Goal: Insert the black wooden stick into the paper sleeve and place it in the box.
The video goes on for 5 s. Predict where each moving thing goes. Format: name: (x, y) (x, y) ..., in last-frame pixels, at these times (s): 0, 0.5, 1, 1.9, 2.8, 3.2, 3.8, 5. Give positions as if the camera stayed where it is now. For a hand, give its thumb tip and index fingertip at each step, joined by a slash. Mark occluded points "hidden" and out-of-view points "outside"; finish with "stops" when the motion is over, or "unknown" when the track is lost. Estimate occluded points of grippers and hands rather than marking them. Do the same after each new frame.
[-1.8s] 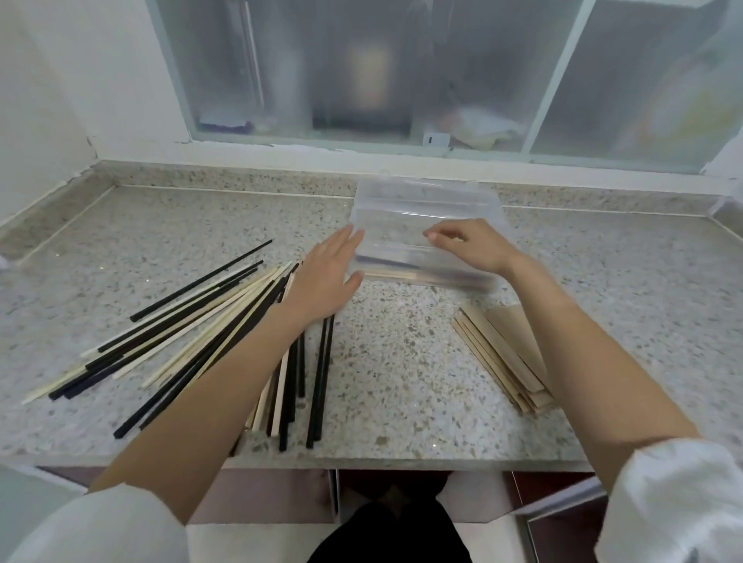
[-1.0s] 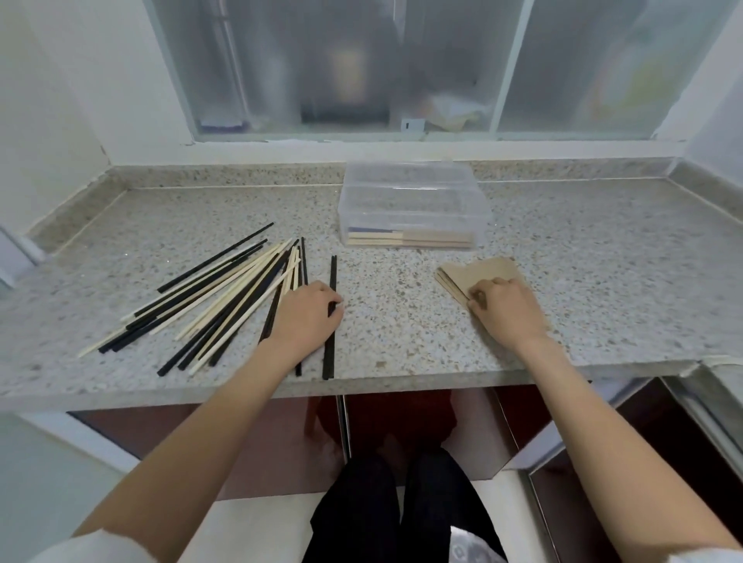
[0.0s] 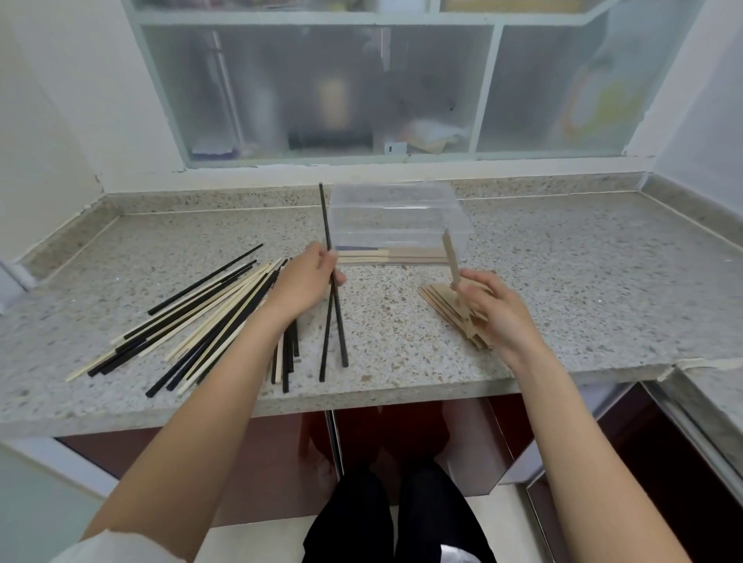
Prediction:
black chopstick: (333, 275) (329, 331) (349, 330) (392, 320) (460, 312) (470, 311) (466, 325) (446, 289)
black chopstick: (329, 322) (329, 322) (329, 322) (329, 322) (329, 322) (391, 319) (409, 330) (447, 293)
brown paper sleeve: (457, 279) (468, 307) (466, 301) (468, 302) (501, 311) (506, 313) (500, 315) (487, 287)
left hand: (335, 248)/(337, 262) (350, 319)/(359, 314) (363, 323)/(370, 316) (353, 322)/(357, 323) (335, 322)/(328, 323) (362, 321)/(373, 316) (377, 330)/(385, 323) (348, 273)/(359, 261)
right hand: (460, 284)/(456, 273) (454, 315)/(461, 292) (450, 313)/(453, 284) (456, 306)/(452, 304) (486, 312)/(482, 311) (492, 314)/(488, 310) (485, 317)/(480, 313) (474, 290)/(470, 284)

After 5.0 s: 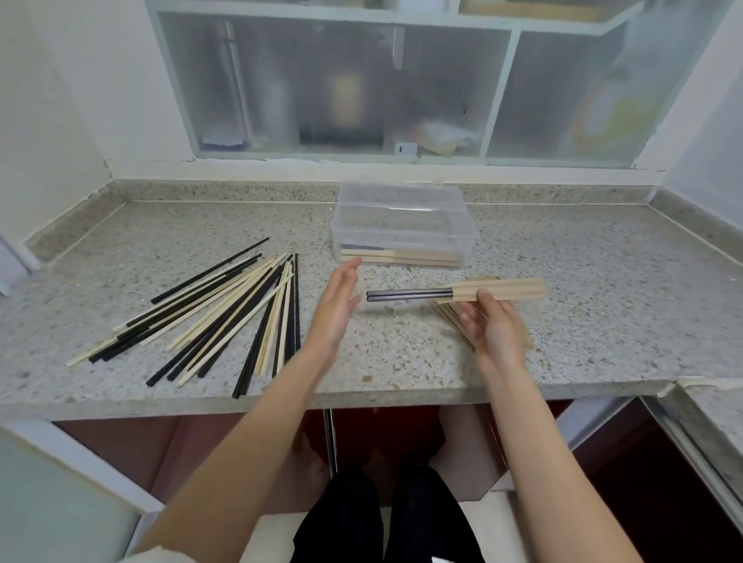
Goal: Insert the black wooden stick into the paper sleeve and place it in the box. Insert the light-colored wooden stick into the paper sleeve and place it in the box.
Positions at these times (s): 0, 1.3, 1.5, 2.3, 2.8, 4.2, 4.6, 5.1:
brown paper sleeve: (492, 290) (422, 247) (422, 247) (422, 247) (422, 247) hidden hidden hidden
light wooden chopstick: (282, 316) (282, 316) (282, 316) (295, 309) (378, 324) (392, 338) (394, 340) (400, 338)
brown paper sleeve: hidden (459, 309) (459, 309) (421, 314) (476, 301) (495, 312) (500, 311) (505, 305)
left hand: (354, 270)/(365, 258) (308, 316)/(292, 295) (297, 319)/(282, 301) (299, 311)/(297, 301) (350, 333)/(358, 328) (352, 345)/(362, 340) (356, 347)/(366, 340) (365, 348)/(375, 340)
right hand: (479, 293)/(475, 287) (449, 306)/(451, 304) (449, 310)/(449, 306) (417, 320)/(411, 297) (482, 299)/(470, 286) (500, 300)/(486, 284) (505, 300)/(491, 283) (479, 301)/(469, 285)

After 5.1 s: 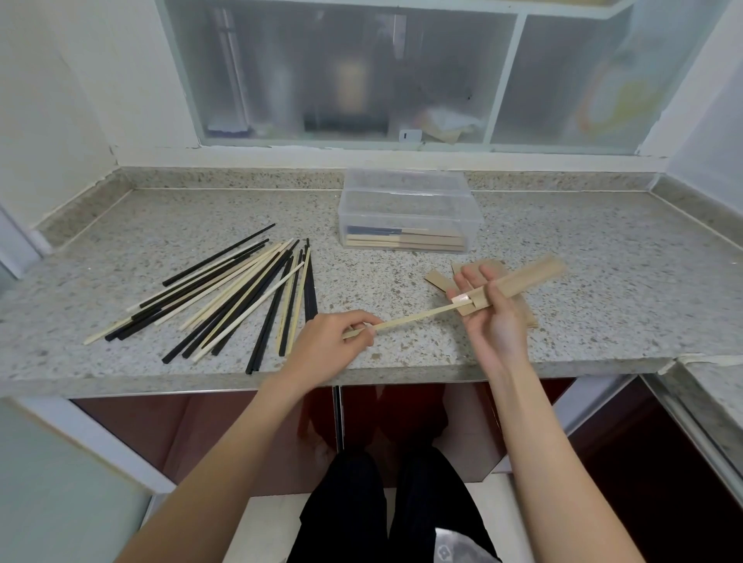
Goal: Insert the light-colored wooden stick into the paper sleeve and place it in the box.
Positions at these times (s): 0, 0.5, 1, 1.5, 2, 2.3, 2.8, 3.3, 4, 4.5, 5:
light wooden chopstick: (409, 318) (422, 308) (421, 302) (444, 302) (451, 301) (447, 301) (446, 302) (437, 298) (431, 296) (426, 292) (433, 299)
light wooden chopstick: hidden hidden hidden hidden hidden hidden hidden (293, 285) (293, 285) (293, 287) (343, 260)
brown paper sleeve: (511, 286) (482, 289) (482, 293) (480, 301) (490, 298) (484, 296) (483, 296) (472, 293) (465, 292) (462, 288) (474, 298)
left hand: (374, 327)/(384, 321) (390, 325)/(393, 320) (366, 311)/(372, 310) (375, 310)/(378, 302) (307, 308)/(292, 296) (307, 295)/(304, 290) (307, 301)/(297, 285) (312, 303)/(295, 305) (287, 291)/(280, 291) (298, 292)/(277, 288) (317, 282)/(318, 284)
right hand: (485, 283)/(475, 267) (448, 288)/(424, 285) (442, 292)/(438, 296) (440, 296)/(434, 301) (460, 293)/(443, 294) (455, 293)/(438, 293) (452, 294)/(434, 294) (444, 291)/(425, 291) (439, 289)/(421, 289) (432, 286)/(415, 284) (443, 294)/(429, 286)

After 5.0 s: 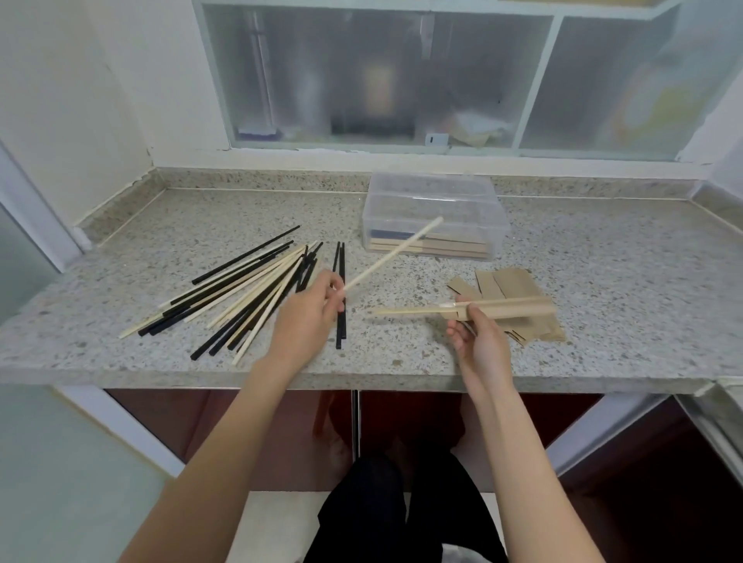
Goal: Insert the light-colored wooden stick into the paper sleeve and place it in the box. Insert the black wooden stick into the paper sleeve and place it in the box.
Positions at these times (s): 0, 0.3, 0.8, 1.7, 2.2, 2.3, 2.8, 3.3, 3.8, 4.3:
light wooden chopstick: (457, 309) (488, 310) (495, 312) (489, 320) (470, 316) (471, 314) (471, 203) hidden hidden hidden
light wooden chopstick: (371, 269) (416, 326) (416, 331) (454, 330) (470, 323) (471, 321) (471, 199) hidden hidden hidden
brown paper sleeve: (499, 309) (532, 312) (537, 309) (536, 323) (511, 325) (512, 324) (508, 209) (455, 237) stops
brown paper sleeve: hidden hidden hidden hidden hidden hidden hidden hidden (496, 301) (481, 281)
left hand: (342, 288)/(343, 289) (373, 329)/(373, 326) (371, 332)/(371, 333) (383, 318)/(377, 309) (398, 315)/(374, 287) (401, 311)/(379, 284) (381, 234)/(382, 207) (377, 233)/(381, 211) (359, 309)/(343, 289) (347, 300)/(344, 290)
right hand: (468, 305)/(454, 295) (516, 309)/(489, 299) (524, 308)/(494, 298) (503, 317)/(491, 310) (475, 313)/(462, 311) (475, 312)/(462, 310) (479, 202)/(470, 205) (477, 221)/(466, 222) (496, 299)/(505, 301) (480, 287)/(487, 274)

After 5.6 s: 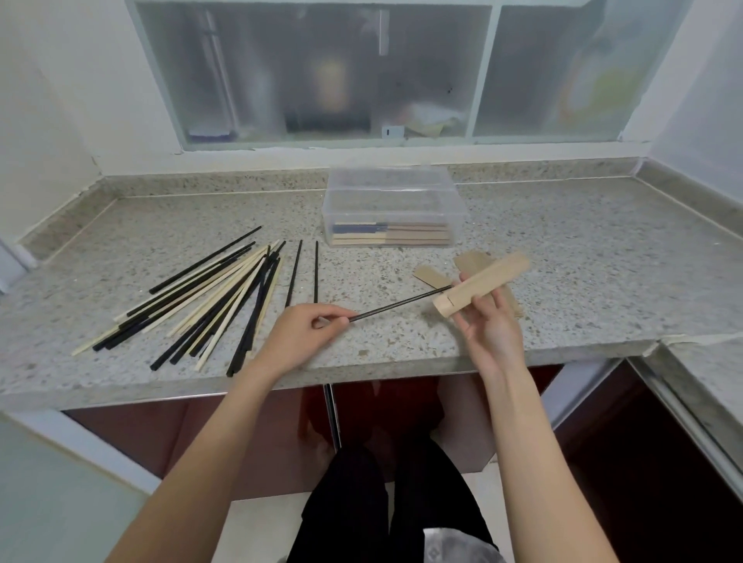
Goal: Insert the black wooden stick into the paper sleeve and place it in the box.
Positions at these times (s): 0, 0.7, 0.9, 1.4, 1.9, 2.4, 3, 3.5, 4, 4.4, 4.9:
black chopstick: (383, 309) (391, 316) (392, 318) (390, 315) (388, 313) (389, 308) (409, 306) (433, 303) (447, 298) (464, 297) (478, 298)
black chopstick: (316, 290) (316, 290) (316, 290) (316, 290) (316, 290) (316, 290) (316, 290) (316, 290) (323, 288) (384, 303) (397, 319)
brown paper sleeve: (483, 283) (500, 282) (497, 285) (496, 277) (494, 291) (485, 277) (464, 293) (477, 306) (484, 300) (505, 299) (522, 294)
left hand: (350, 319)/(359, 312) (351, 323)/(361, 320) (352, 327)/(361, 322) (351, 326)/(360, 323) (352, 326)/(360, 320) (354, 320)/(362, 313) (366, 319)/(370, 305) (329, 286)/(321, 274) (312, 309)/(311, 306) (338, 323)/(348, 311) (348, 327)/(359, 317)
right hand: (469, 294)/(472, 271) (478, 297)/(477, 276) (479, 296)/(478, 276) (465, 291)/(457, 284) (451, 295)/(439, 298) (443, 289)/(437, 289) (438, 287)/(429, 292) (449, 296)/(442, 298) (463, 295)/(454, 290) (489, 294)/(479, 287) (503, 292)/(488, 284)

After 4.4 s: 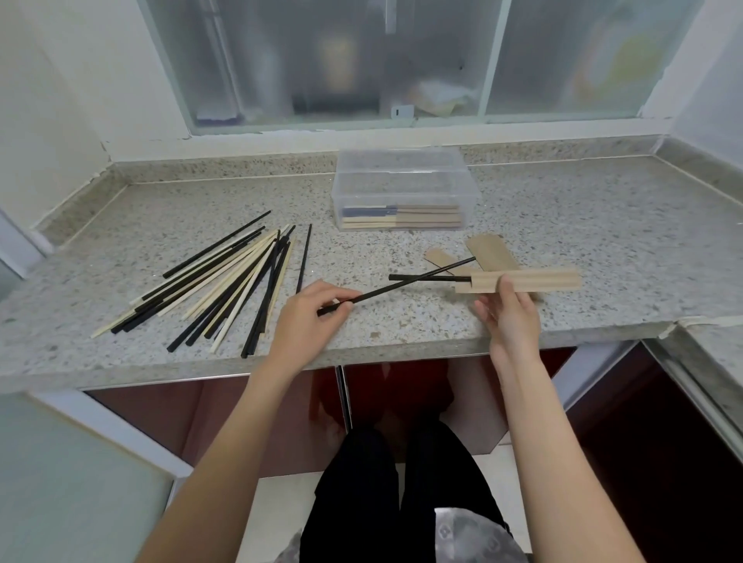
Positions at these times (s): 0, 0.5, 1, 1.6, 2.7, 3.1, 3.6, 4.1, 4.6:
black chopstick: (478, 279) (492, 279) (476, 290) (467, 286) (419, 172) (404, 194) hidden hidden hidden
black chopstick: (397, 284) (410, 301) (418, 301) (451, 293) (419, 177) (404, 198) hidden hidden hidden
brown paper sleeve: (519, 281) (537, 275) (517, 277) (511, 281) (444, 183) (430, 210) stops
black chopstick: (303, 272) (303, 272) (303, 272) (303, 272) (303, 272) (303, 272) (305, 273) (302, 271) (374, 274)
brown paper sleeve: hidden hidden hidden hidden hidden hidden (465, 273) (434, 267) (454, 297)
left hand: (351, 305)/(361, 293) (361, 309)/(372, 299) (367, 311)/(377, 300) (351, 257)/(363, 246) (361, 178)/(366, 170) (336, 200)/(343, 196) (307, 289)/(300, 273) (291, 273)/(292, 285) (333, 288)/(346, 278)
right hand: (504, 276)/(494, 269) (519, 273)/(503, 265) (499, 277)/(484, 270) (488, 279)/(475, 275) (435, 163)/(431, 172) (454, 209)/(447, 206) (455, 262)/(452, 262) (440, 253)/(431, 247) (463, 290)/(463, 273)

